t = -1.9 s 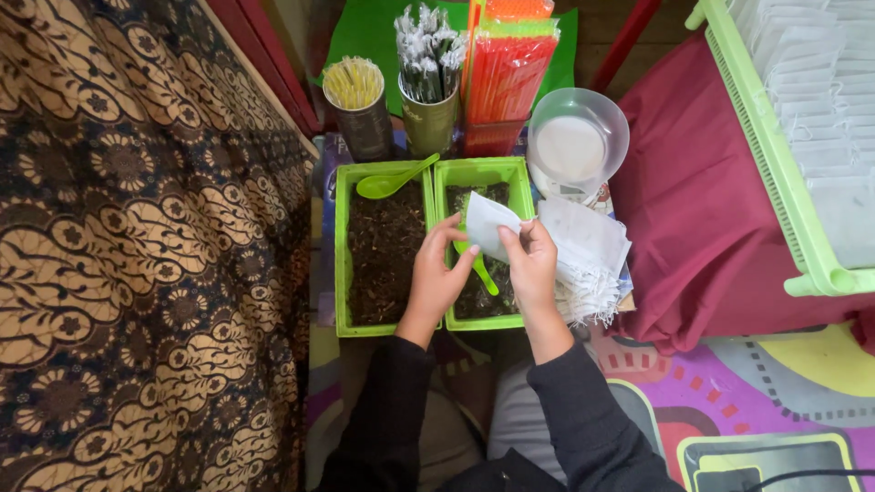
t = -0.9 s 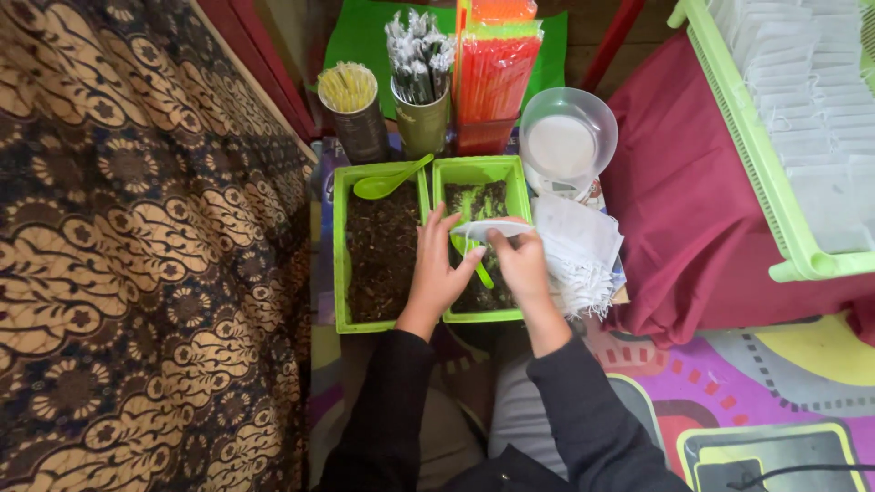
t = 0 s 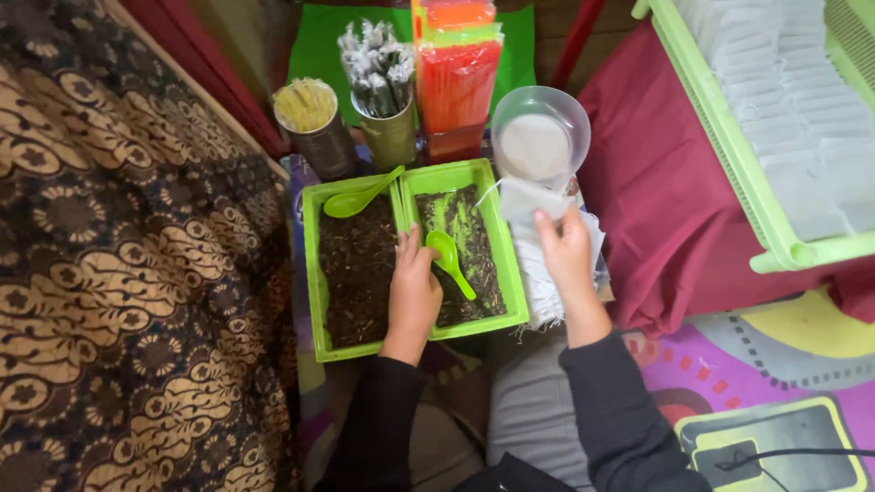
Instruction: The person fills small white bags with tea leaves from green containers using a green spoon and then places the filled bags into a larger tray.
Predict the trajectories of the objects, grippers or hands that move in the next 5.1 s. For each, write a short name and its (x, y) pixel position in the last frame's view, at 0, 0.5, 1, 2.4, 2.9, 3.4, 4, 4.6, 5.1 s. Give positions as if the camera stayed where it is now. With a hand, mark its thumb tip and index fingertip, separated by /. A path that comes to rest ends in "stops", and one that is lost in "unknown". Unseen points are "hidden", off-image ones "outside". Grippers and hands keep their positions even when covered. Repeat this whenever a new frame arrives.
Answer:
white drawstring tea bag: (533, 205) (543, 140) (544, 140) (541, 140) (542, 137) (535, 128) (472, 260) (508, 282) (849, 187)
left hand: (427, 274)/(437, 260) (428, 274)/(436, 265) (432, 274)/(439, 253) (429, 277)/(438, 260) (436, 276)/(442, 261) (434, 274)/(441, 261) (466, 263)/(440, 231) (507, 305)/(489, 276) (560, 355)/(548, 302)
right hand: (538, 215)/(544, 202) (577, 145)/(604, 122) (516, 253)/(524, 220) (546, 146)/(566, 145) (539, 143)/(564, 148) (542, 141)/(556, 136) (506, 287)/(491, 270) (524, 303)/(531, 272) (869, 231)/(857, 201)

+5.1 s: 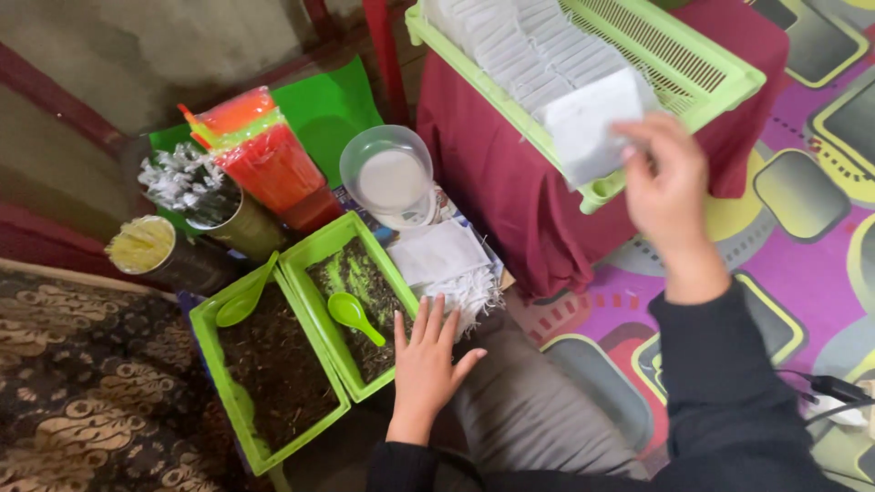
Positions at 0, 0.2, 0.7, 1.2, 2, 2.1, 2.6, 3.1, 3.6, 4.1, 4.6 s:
white drawstring tea bag: (597, 123) (642, 80) (627, 112) (642, 99) (625, 115) (625, 113) (618, 118) (630, 114) (630, 114) hidden hidden
white drawstring tea bag: (437, 253) (437, 253) (437, 253) (437, 253) (437, 253) (437, 253) (437, 253) (437, 253) (437, 253) (449, 259) (382, 312)
left hand: (485, 352)/(456, 309) (483, 349)/(458, 311) (479, 345)/(461, 314) (478, 345)/(461, 316) (478, 346)/(463, 315) (479, 346)/(464, 316) (477, 344)/(462, 316) (450, 344)/(438, 318) (377, 389)/(327, 361) (373, 398)/(358, 379) (368, 399)/(355, 381)
right hand: (635, 147)/(614, 129) (679, 90)/(658, 52) (646, 104)/(643, 84) (690, 88)/(663, 86) (624, 139)/(642, 102) (631, 141)/(638, 93) (632, 127)/(628, 110) (553, 181)/(542, 168) (455, 284)/(445, 272) (453, 283)/(441, 281) (413, 333)/(404, 332)

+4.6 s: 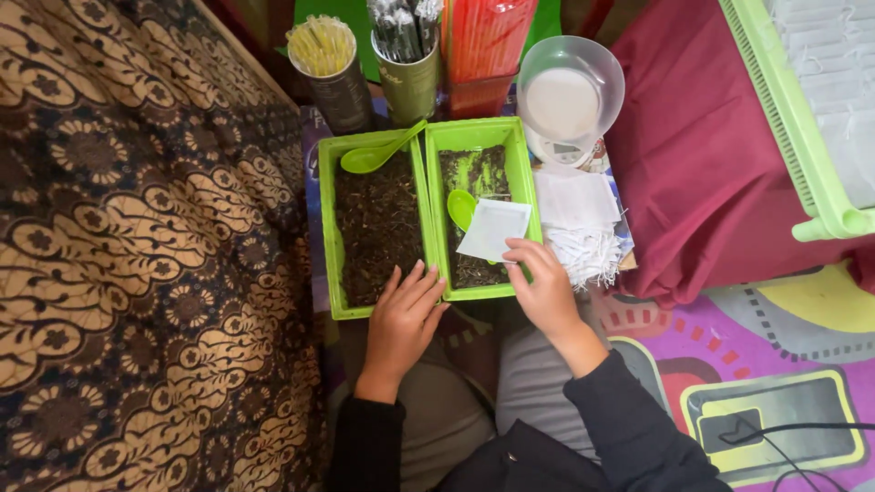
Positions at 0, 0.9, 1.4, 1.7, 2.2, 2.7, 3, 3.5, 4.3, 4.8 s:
white drawstring tea bag: (495, 230) (484, 247) (462, 280) (477, 268) (489, 274) (483, 276) (474, 270) (485, 254) (487, 292) (431, 256)
left hand: (449, 303)/(447, 280) (463, 298)/(446, 269) (452, 278)/(424, 231) (472, 278)/(460, 268) (485, 282)/(487, 263) (477, 283)/(479, 274) (446, 273)/(438, 241) (486, 285)/(448, 231) (495, 299)/(493, 260) (446, 250)/(422, 218)
right hand: (511, 264)/(505, 259) (506, 279)/(500, 278) (489, 313)/(482, 309) (512, 288)/(506, 271) (509, 274)/(510, 274) (511, 277)/(490, 280) (514, 279)/(511, 267) (509, 277)/(511, 245) (492, 304)/(487, 284) (480, 276)/(482, 247)

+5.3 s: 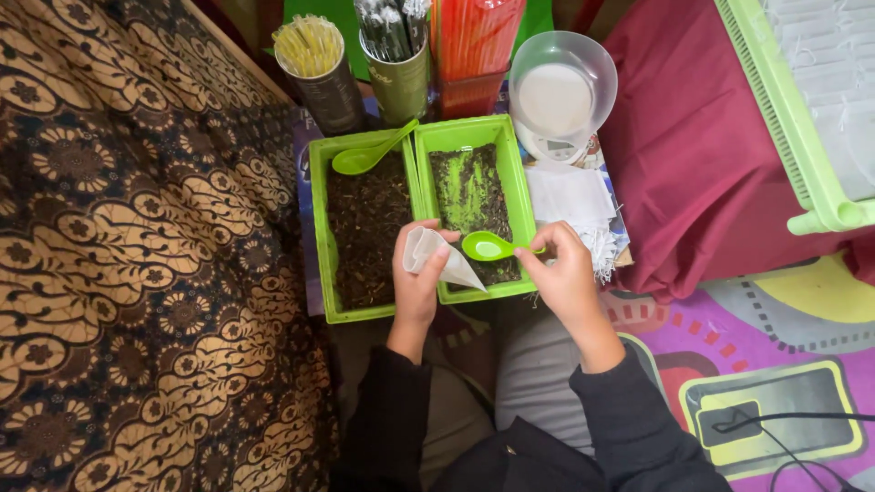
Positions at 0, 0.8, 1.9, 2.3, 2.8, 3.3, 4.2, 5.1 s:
white drawstring tea bag: (439, 257) (437, 260) (436, 250) (437, 249) (459, 255) (458, 244) (460, 202) (455, 199)
green plastic spoon: (498, 247) (481, 267) (496, 267) (530, 240) (539, 233) (504, 245) (528, 211) (484, 266)
left hand: (446, 248)/(434, 221) (456, 247)/(435, 224) (435, 241)/(411, 232) (453, 243)/(413, 230) (484, 261)/(450, 226) (490, 257)/(442, 210) (479, 204)/(444, 167) (470, 197)/(436, 168)
right hand: (518, 252)/(534, 249) (495, 273)/(482, 268) (512, 262)/(500, 255) (565, 243)/(554, 236) (585, 243)/(571, 232) (544, 255)/(532, 246) (568, 247)/(559, 227) (503, 266)/(490, 268)

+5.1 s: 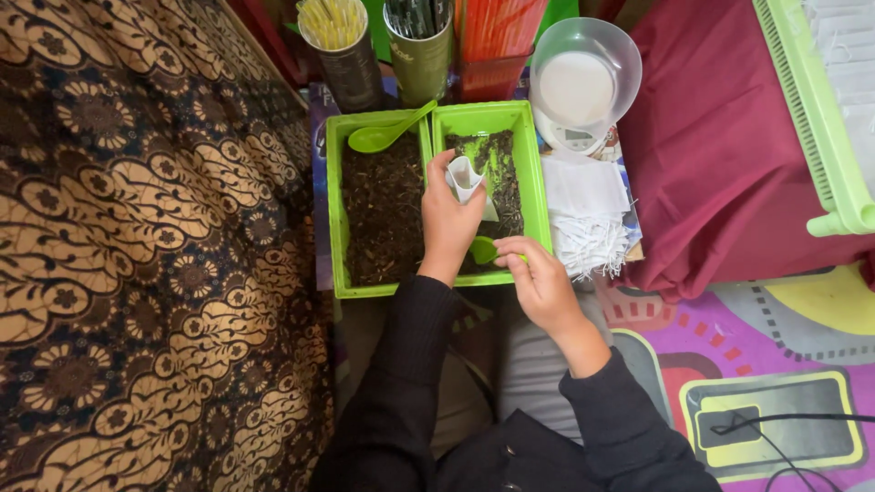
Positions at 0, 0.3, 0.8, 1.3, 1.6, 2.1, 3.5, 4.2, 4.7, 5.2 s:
white drawstring tea bag: (468, 183) (468, 183) (473, 188) (473, 190) (473, 189) (466, 180) (486, 189) (488, 189) (488, 185) (490, 180)
green plastic spoon: (492, 251) (505, 250) (557, 204) (499, 187) (514, 191) (507, 224) (541, 201) (520, 187) (538, 216) (495, 253)
left hand: (482, 182)/(450, 151) (482, 180)/(449, 150) (491, 189)/(456, 152) (492, 191)/(459, 153) (491, 192)/(459, 155) (484, 181)/(455, 152) (501, 204)/(478, 156) (501, 198)/(477, 161) (501, 194)/(484, 182) (486, 185)/(485, 165)
right hand: (511, 254)/(497, 255) (540, 240)/(520, 239) (627, 220)/(602, 210) (516, 226)/(505, 209) (539, 235)/(525, 215) (526, 249)/(513, 241) (585, 225)/(577, 213) (539, 238)/(523, 225) (565, 237)/(558, 228) (515, 267)/(501, 257)

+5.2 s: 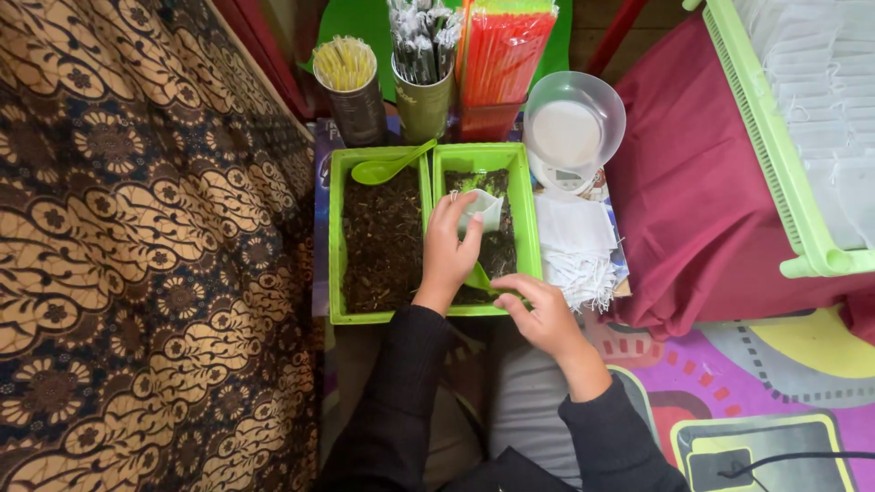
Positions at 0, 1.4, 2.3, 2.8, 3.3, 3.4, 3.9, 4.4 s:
white drawstring tea bag: (481, 210) (481, 205) (481, 194) (484, 188) (491, 187) (490, 189) stops
left hand: (478, 215)/(477, 196) (467, 218)/(456, 189) (467, 213)/(454, 196) (466, 211)/(446, 188) (465, 209)/(464, 206) (465, 211)/(466, 210) (461, 208)/(466, 210) (469, 213)/(468, 210)
right hand: (504, 294)/(491, 285) (479, 219)/(489, 186) (482, 214)/(494, 188) (480, 213)/(491, 198) (480, 220)/(482, 207) (479, 217)/(482, 205) (487, 207)/(481, 223) (482, 213)/(481, 203)

